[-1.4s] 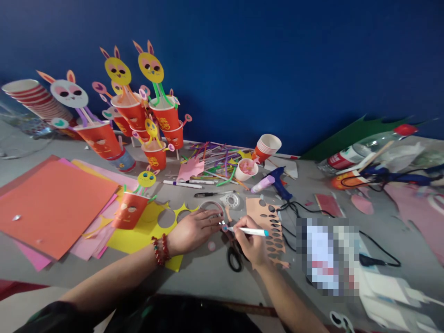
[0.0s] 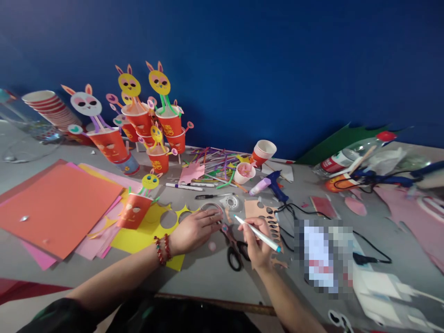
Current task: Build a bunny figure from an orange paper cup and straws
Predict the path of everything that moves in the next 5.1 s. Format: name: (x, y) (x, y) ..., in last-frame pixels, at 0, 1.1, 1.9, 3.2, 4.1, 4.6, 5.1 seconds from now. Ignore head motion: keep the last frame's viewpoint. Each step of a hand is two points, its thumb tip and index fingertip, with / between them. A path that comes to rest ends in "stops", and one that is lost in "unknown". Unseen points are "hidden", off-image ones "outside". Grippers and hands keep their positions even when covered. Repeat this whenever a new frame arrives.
white marker with blue cap: (259, 234) (268, 265) (217, 273) (224, 255) stops
left hand: (214, 233)/(225, 228) (208, 248)/(208, 243) (201, 254)/(199, 253) (200, 254)/(207, 249) stops
right hand: (246, 224)/(245, 225) (253, 249)/(249, 245) (212, 259)/(204, 246) (214, 245)/(213, 255) (213, 245)/(212, 253) (213, 245)/(212, 253) (214, 246)/(215, 256)

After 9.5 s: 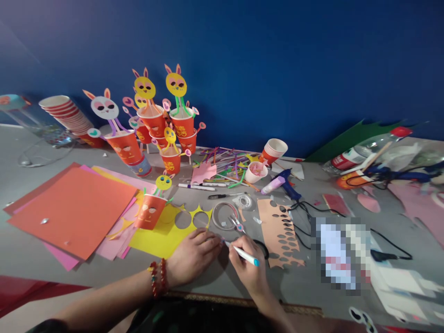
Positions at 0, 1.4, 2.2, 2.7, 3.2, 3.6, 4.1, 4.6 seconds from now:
white marker with blue cap: (243, 254) (243, 254) (242, 255) (244, 255) (245, 255) (244, 255) (252, 251) (277, 260)
right hand: (233, 245)/(234, 254) (232, 245)/(232, 254) (232, 245)/(232, 254) (232, 245)/(233, 255) (234, 244)/(234, 254) (234, 244)/(234, 254) (241, 243)/(238, 242) (266, 247)/(264, 247)

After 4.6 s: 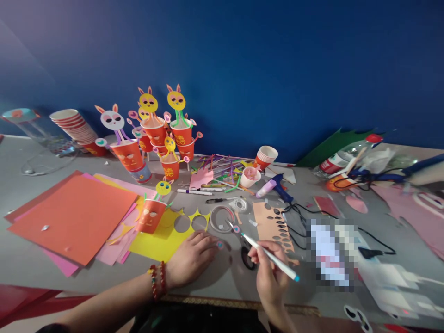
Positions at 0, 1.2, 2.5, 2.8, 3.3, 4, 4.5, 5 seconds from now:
white marker with blue cap: (271, 257) (249, 321) (281, 266) (269, 249) (268, 239) stops
small pink paper circle with blue heart: (237, 228) (237, 228) (237, 228) (237, 228) (236, 229) (236, 230) (237, 231) (242, 236)
left hand: (213, 254)/(223, 248) (226, 296)/(234, 276) (214, 249)/(216, 242) (204, 250)/(201, 257) (225, 237)/(237, 228) (227, 240)/(237, 225) (227, 237)/(236, 225) (228, 236)/(237, 223)
right hand: (260, 245)/(259, 246) (234, 282)/(235, 291) (265, 246)/(258, 239) (274, 236)/(258, 225) (243, 230)/(239, 232) (241, 228)/(241, 233) (245, 230)/(243, 234) (252, 245)/(243, 241)

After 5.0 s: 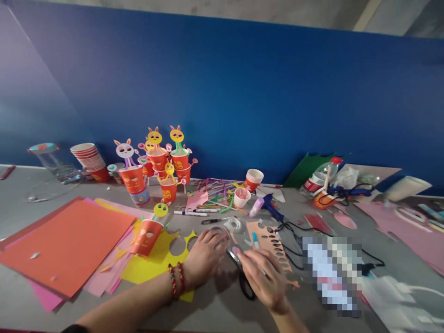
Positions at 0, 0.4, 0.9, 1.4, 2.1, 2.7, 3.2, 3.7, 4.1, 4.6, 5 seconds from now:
orange cup bunny with yellow face and green straws: (147, 236) (147, 236) (150, 238) (185, 245) (196, 243) stops
small pink paper circle with blue heart: (235, 250) (233, 261) (215, 245) (211, 227) (215, 220) (215, 219) (216, 215) stops
left hand: (224, 257)/(232, 242) (198, 250)/(206, 241) (147, 233)/(140, 219) (180, 243)/(176, 225) (196, 244)/(189, 224) (198, 244)/(188, 225) stops
right hand: (245, 259)/(236, 254) (243, 268)/(230, 262) (220, 253)/(216, 251) (220, 231)/(218, 228) (221, 227)/(220, 229) (221, 226)/(221, 224) (222, 223)/(223, 222) (220, 223)/(218, 222) (217, 219)/(220, 223) (218, 217)/(222, 222) (218, 216)/(225, 219)

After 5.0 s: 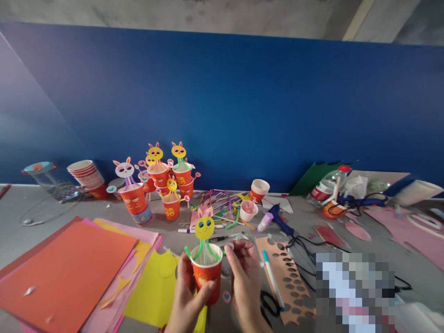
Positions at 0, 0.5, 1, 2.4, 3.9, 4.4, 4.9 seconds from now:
orange cup bunny with yellow face and green straws: (207, 272) (207, 273) (207, 273) (186, 280) (193, 274) stops
small pink paper circle with blue heart: (227, 297) (227, 297) (227, 297) (226, 297) (220, 291) (223, 286) (220, 286)
left hand: (209, 275)/(192, 252) (209, 278)/(190, 253) (208, 278)/(191, 253) (188, 278)/(173, 251) (219, 287)/(215, 299) stops
right hand: (228, 244)/(235, 244) (229, 245)/(234, 239) (228, 247)/(234, 234) (236, 296)/(229, 301) (230, 297)/(225, 302) (231, 288)/(229, 296) (227, 291)/(223, 298)

